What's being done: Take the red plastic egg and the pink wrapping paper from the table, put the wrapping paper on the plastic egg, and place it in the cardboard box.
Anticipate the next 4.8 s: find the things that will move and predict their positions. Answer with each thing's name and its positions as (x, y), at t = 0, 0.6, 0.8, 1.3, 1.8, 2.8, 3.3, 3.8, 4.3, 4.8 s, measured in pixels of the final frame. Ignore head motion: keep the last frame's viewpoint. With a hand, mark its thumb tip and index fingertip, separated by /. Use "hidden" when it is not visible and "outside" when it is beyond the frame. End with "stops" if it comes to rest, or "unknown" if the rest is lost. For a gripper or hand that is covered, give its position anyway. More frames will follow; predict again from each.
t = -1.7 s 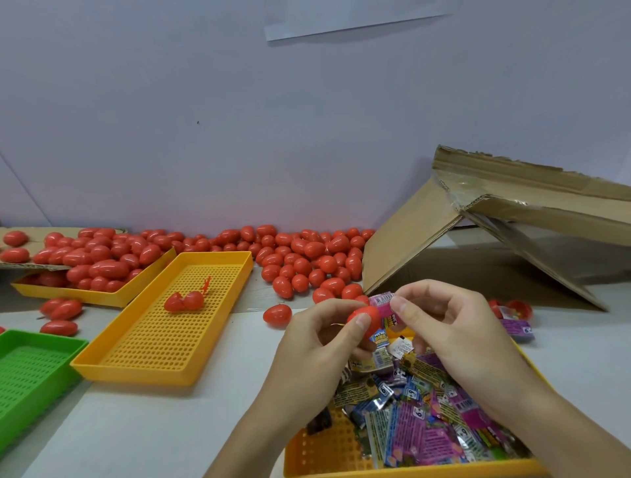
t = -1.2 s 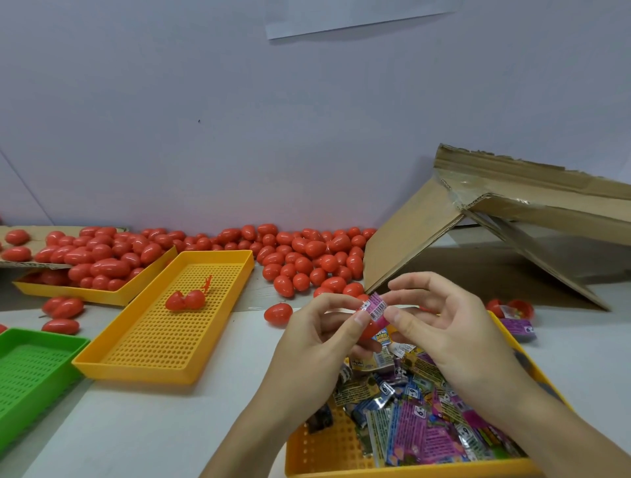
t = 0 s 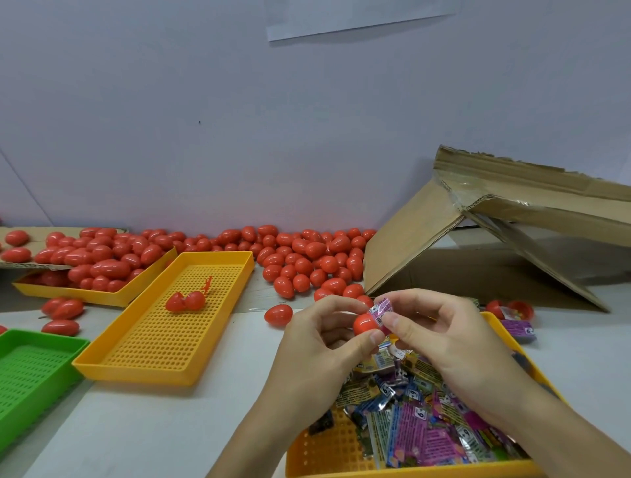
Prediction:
red plastic egg: (367, 324) (368, 325) (369, 327) (369, 324) (369, 322) (370, 330) (369, 328) (368, 325) (368, 315) (358, 306)
pink wrapper sleeve: (381, 310) (382, 314) (382, 317) (378, 313) (369, 308) (362, 322) (370, 327) (370, 326) (369, 317) (362, 308)
left hand: (387, 335)/(375, 311) (385, 332)/(378, 310) (387, 336)/(379, 313) (381, 321)/(380, 309) (365, 306)/(367, 305) (382, 315)/(400, 337) (363, 303)/(388, 314) (361, 307)/(389, 314) (360, 303)/(384, 315) (356, 298)/(368, 301)
right hand: (389, 320)/(374, 299) (392, 316)/(376, 300) (388, 319)/(374, 305) (383, 321)/(369, 304) (359, 345)/(362, 298) (365, 356)/(357, 307) (362, 350)/(356, 304) (362, 347)/(356, 301) (368, 341)/(360, 288) (374, 335)/(362, 286)

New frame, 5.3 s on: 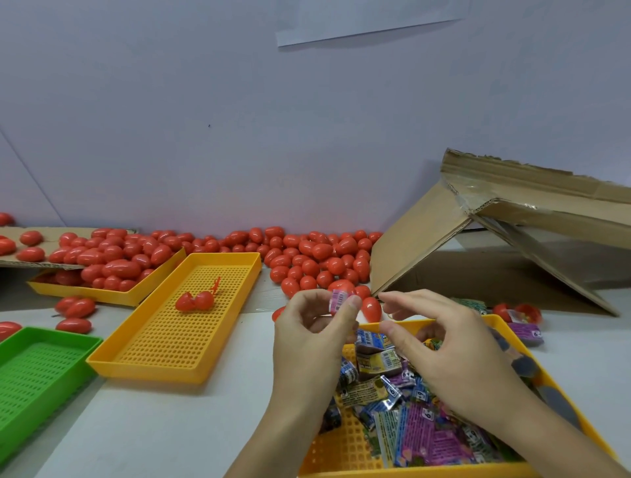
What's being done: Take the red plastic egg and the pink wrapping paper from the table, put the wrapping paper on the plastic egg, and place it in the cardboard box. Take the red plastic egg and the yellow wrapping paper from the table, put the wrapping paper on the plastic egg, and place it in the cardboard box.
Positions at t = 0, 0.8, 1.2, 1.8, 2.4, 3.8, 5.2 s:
red plastic egg: (341, 301) (447, 190) (619, 183) (619, 183) hidden hidden hidden
pink wrapper sleeve: (338, 303) (519, 224) (615, 183) (615, 183) hidden hidden hidden
red plastic egg: (372, 309) (372, 309) (372, 309) (375, 304) (343, 295) (328, 312) (331, 313)
yellow wrapper sleeve: (379, 362) (379, 362) (379, 362) (379, 362) (379, 362) (379, 362) (393, 325)
left hand: (359, 296)/(345, 299) (468, 159)/(442, 180) (411, 177)/(421, 188) (360, 306)/(389, 300) (332, 288)/(355, 294) (323, 305)/(346, 294) (325, 305)/(347, 296)
right hand: (388, 325)/(373, 290) (396, 304)/(380, 293) (392, 308)/(378, 298) (387, 313)/(374, 322) (392, 312)/(378, 328) (375, 359)/(373, 352) (399, 324)/(392, 332)

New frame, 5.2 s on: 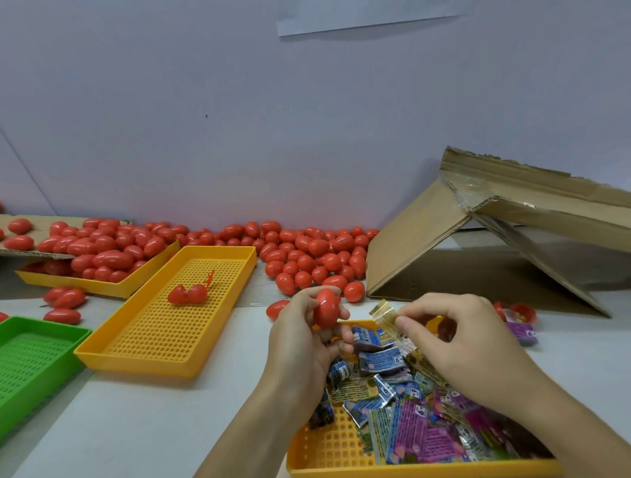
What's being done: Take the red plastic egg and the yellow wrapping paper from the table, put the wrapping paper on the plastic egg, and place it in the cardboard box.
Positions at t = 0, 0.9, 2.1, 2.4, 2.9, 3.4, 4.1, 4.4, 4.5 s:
red plastic egg: (326, 309) (328, 317) (335, 320) (334, 319) (329, 318) (347, 312) (376, 303) (382, 311) (381, 311)
yellow wrapper sleeve: (388, 321) (374, 315) (382, 323) (385, 320) (387, 318) (405, 295) (408, 292) (401, 298) (400, 298)
left hand: (320, 300)/(343, 291) (375, 309)/(367, 322) (384, 307)/(378, 320) (387, 311)/(380, 321) (379, 307)/(371, 317) (369, 319)/(375, 300) (389, 316)/(382, 292) (397, 324)/(389, 298) (396, 325)/(389, 299)
right hand: (395, 321)/(387, 329) (391, 313)/(384, 314) (383, 322)/(370, 312) (386, 317)/(377, 316) (399, 311)/(382, 311) (418, 298)/(401, 293) (415, 289)/(412, 288) (405, 294)/(401, 292) (404, 294)/(400, 290)

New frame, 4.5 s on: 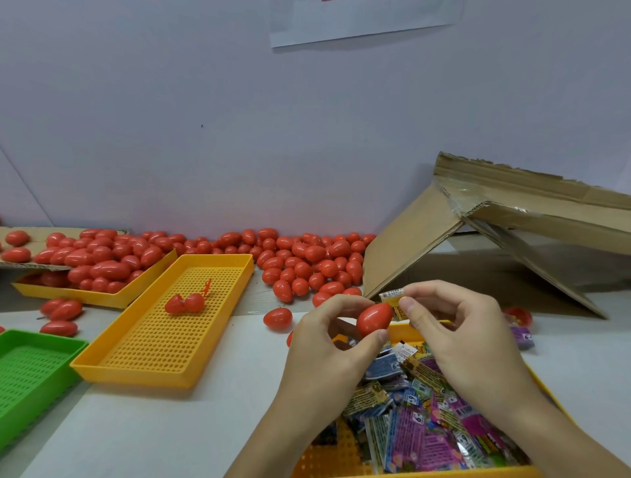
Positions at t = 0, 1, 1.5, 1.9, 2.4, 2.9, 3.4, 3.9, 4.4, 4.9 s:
yellow wrapper sleeve: (395, 305) (387, 307) (387, 305) (383, 307) (390, 310) (390, 314) (388, 313) (388, 314) (377, 305) (373, 320)
left hand: (392, 331)/(384, 306) (389, 329)/(380, 304) (387, 322)/(378, 308) (391, 324)/(378, 305) (397, 332)/(380, 305) (402, 339)/(380, 315) (399, 338)/(379, 315) (396, 333)/(386, 306) (379, 316)/(375, 307) (386, 317)/(399, 329)
right hand: (399, 300)/(394, 297) (399, 311)/(387, 301) (398, 314)/(404, 290) (394, 317)/(379, 293) (394, 318)/(380, 306) (393, 320)/(381, 310) (392, 323)/(381, 309) (387, 324)/(375, 303) (370, 344)/(370, 295) (369, 355)/(362, 312)

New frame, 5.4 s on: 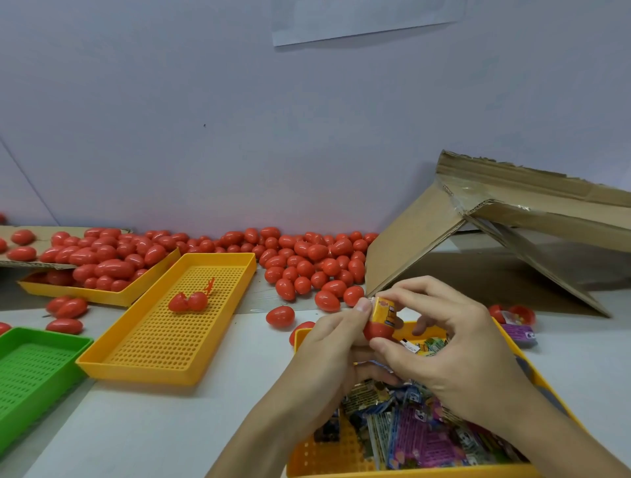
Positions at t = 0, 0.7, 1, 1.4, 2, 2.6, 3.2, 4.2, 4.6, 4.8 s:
red plastic egg: (380, 323) (379, 328) (380, 328) (380, 329) (382, 314) (353, 302) (352, 282) outside hidden hidden
yellow wrapper sleeve: (383, 312) (382, 324) (383, 330) (386, 329) (383, 313) (351, 305) (343, 289) hidden hidden hidden
red plastic egg: (327, 301) (327, 301) (327, 301) (327, 301) (327, 301) (327, 301) (327, 301) (327, 301) (330, 292) (346, 289)
left hand: (373, 297)/(402, 326) (382, 310)/(404, 324) (388, 313)/(405, 338) (381, 309)/(410, 319) (378, 308)/(398, 323) (374, 312)/(348, 301) (350, 281)/(349, 279) (343, 285)/(341, 276) (339, 284)/(328, 280) (340, 271)/(358, 286)
right hand: (371, 342)/(368, 298) (373, 347)/(362, 301) (378, 345)/(360, 303) (373, 347)/(356, 308) (375, 332)/(371, 295) (389, 320)/(380, 277) (402, 301)/(384, 278) (401, 298)/(379, 293) (410, 301)/(382, 298) (399, 301)/(383, 296)

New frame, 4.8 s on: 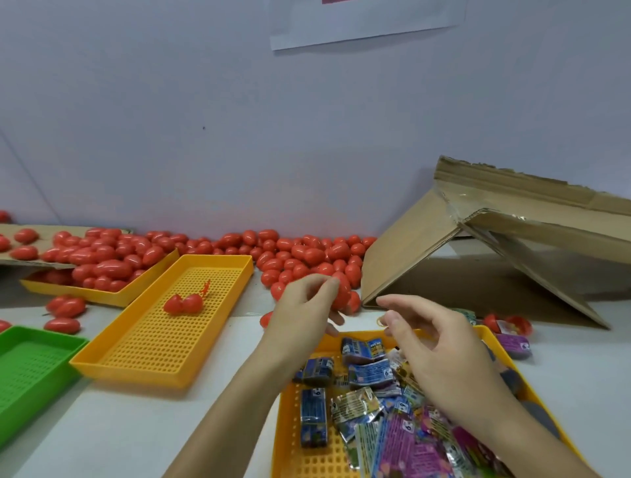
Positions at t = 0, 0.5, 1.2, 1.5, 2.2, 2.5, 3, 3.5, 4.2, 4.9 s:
red plastic egg: (337, 296) (365, 329) (365, 319) (369, 315) (334, 310) (339, 309) (341, 312) (340, 336) (331, 331) (334, 334)
yellow wrapper sleeve: (397, 359) (397, 359) (397, 359) (397, 359) (397, 359) (397, 359) (407, 329) (378, 332) (370, 326) (381, 331)
left hand: (332, 277)/(351, 293) (368, 315)/(378, 325) (382, 326)/(361, 324) (375, 316)/(366, 308) (355, 308)/(344, 304) (357, 309)/(346, 301) (359, 312)/(355, 300) (389, 330)/(381, 340) (381, 330)/(366, 344) (384, 341)/(378, 347)
right hand: (388, 311)/(373, 305) (354, 361)/(353, 298) (367, 344)/(358, 300) (375, 330)/(361, 287) (401, 343)/(401, 352) (387, 382)/(398, 374) (411, 310)/(404, 308) (392, 330)/(381, 311) (396, 317)/(379, 307) (390, 314)/(383, 318)

